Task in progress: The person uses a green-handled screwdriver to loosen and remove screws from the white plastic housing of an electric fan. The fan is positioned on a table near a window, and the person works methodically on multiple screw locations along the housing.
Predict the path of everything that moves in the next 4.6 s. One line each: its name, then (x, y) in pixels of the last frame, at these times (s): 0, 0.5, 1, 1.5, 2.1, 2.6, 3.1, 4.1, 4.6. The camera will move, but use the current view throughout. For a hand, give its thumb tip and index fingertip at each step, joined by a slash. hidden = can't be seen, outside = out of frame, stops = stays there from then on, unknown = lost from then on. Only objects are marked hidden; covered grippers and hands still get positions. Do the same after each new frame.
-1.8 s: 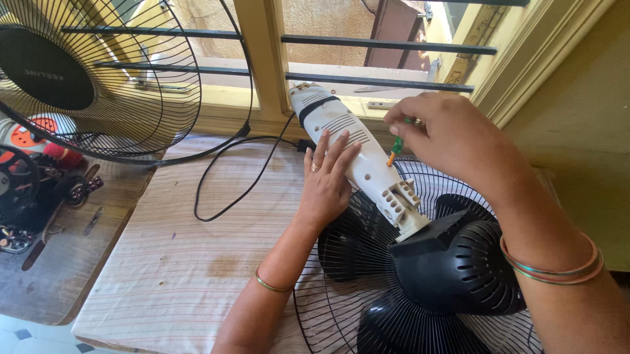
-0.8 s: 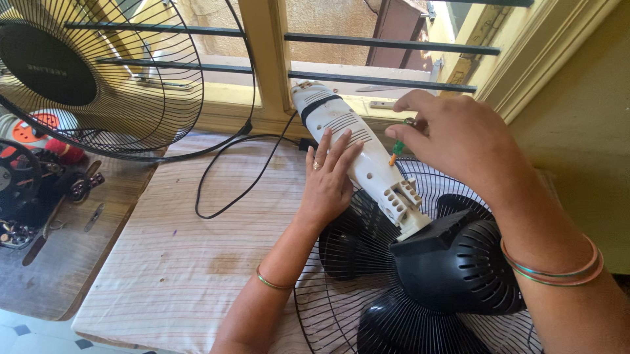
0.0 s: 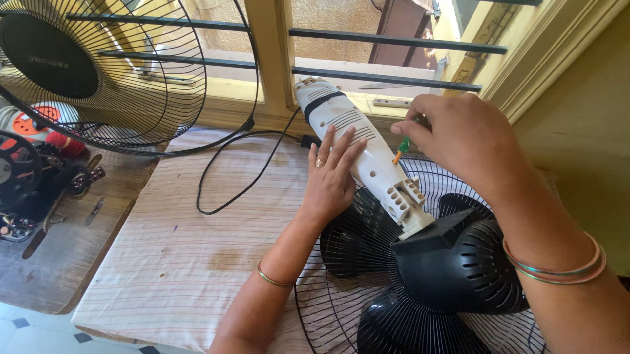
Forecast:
green-handled screwdriver: (405, 146) (402, 114) (357, 84) (372, 77) (367, 84) (363, 86) (360, 87) stops
left hand: (345, 178)/(363, 141) (346, 176)/(364, 140) (347, 178)/(363, 140) (347, 178)/(364, 141) (348, 178)/(365, 140) (347, 178)/(365, 140) (349, 178)/(365, 136) (469, 311)/(508, 254) (451, 275)/(473, 231)
right hand: (394, 132)/(416, 125) (416, 83)/(421, 78) (352, 53)/(362, 54) (379, 47)/(385, 47) (378, 58)/(373, 55) (361, 66)/(367, 64) (362, 68)/(365, 60) (358, 73)/(363, 65) (359, 77)/(353, 64)

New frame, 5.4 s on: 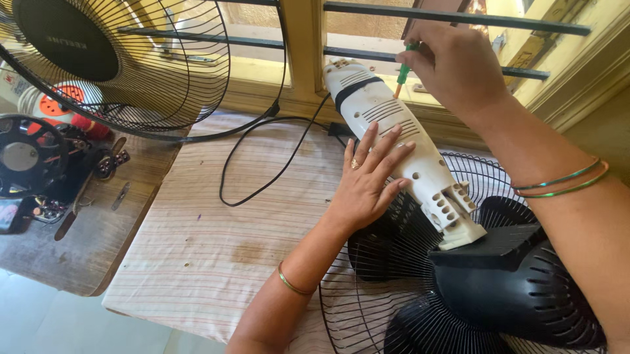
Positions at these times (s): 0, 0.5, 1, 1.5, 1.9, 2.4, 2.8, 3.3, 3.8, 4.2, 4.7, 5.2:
right hand: (400, 57)/(409, 43) (410, 46)/(416, 38) (414, 47)/(405, 41) (414, 48)/(401, 36) (403, 47)/(410, 36) (411, 54)/(404, 40) (412, 53)/(402, 38) (412, 51)/(405, 40) (425, 44)/(415, 33) (416, 47)/(409, 40) (421, 48)/(413, 42) (422, 48)/(411, 43)

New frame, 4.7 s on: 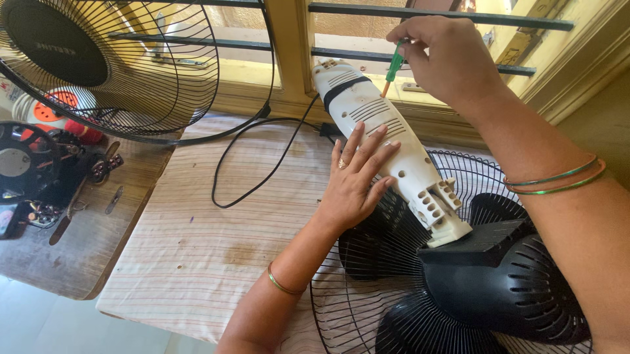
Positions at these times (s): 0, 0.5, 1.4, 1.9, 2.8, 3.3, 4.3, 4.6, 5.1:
right hand: (405, 46)/(397, 40) (405, 46)/(394, 41) (394, 56)/(392, 39) (388, 59)/(397, 47) (390, 52)/(397, 46) (385, 47)/(387, 36) (393, 52)/(388, 44) (395, 51)/(388, 46) (399, 54)/(387, 42)

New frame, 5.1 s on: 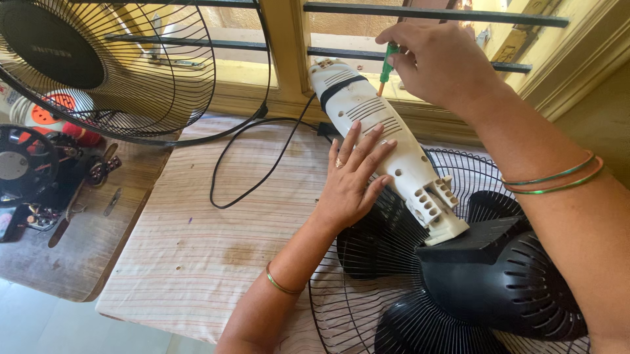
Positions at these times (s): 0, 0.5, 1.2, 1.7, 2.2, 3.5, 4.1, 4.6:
green-handled screwdriver: (386, 72) (386, 71) (380, 72) (384, 72) (383, 72) (386, 72) (386, 64) (389, 51)
right hand: (396, 53)/(384, 41) (390, 52)/(389, 40) (392, 52)/(383, 44) (385, 50)/(387, 42) (381, 52)/(393, 45) (387, 48)/(394, 45) (398, 40)/(396, 36) (411, 31)/(409, 24)

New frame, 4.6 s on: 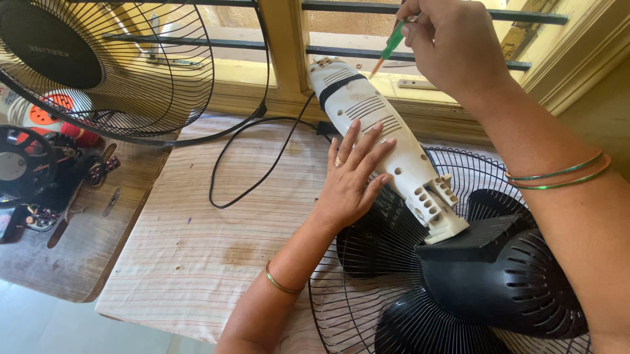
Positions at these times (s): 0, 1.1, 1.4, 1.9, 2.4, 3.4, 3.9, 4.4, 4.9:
green-handled screwdriver: (389, 48) (352, 83) (339, 94) (340, 93) (346, 91) (331, 85) (342, 89) (341, 86) (346, 93)
right hand: (411, 27)/(408, 20) (362, 60)/(362, 50) (345, 80)/(335, 69) (343, 78)/(336, 65) (358, 101)/(377, 78) (368, 167)/(389, 120) (370, 168)/(389, 121) (369, 168)/(389, 125) (367, 169)/(387, 127)

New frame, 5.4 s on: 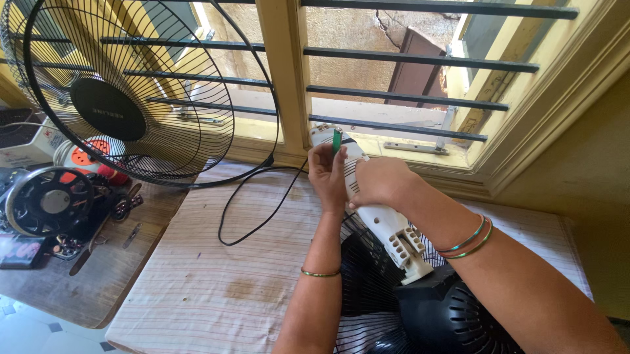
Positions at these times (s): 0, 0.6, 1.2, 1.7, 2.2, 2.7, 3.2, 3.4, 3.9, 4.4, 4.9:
green-handled screwdriver: (337, 142) (337, 137) (336, 141) (324, 142) (329, 137) (334, 135) (329, 139) (335, 143) (329, 143) (333, 136) (336, 136)
left hand: (342, 150)/(333, 146) (335, 148)/(335, 143) (341, 149)/(332, 142) (335, 146)/(332, 143) (336, 147)/(323, 133) (333, 149)/(326, 142) (336, 149)/(327, 142) (328, 147)/(333, 140) (336, 148)/(333, 143) stops
right hand: (353, 209)/(372, 176) (354, 206)/(367, 175) (356, 204)/(365, 176) (359, 203)/(368, 178) (369, 204)/(384, 187) stops

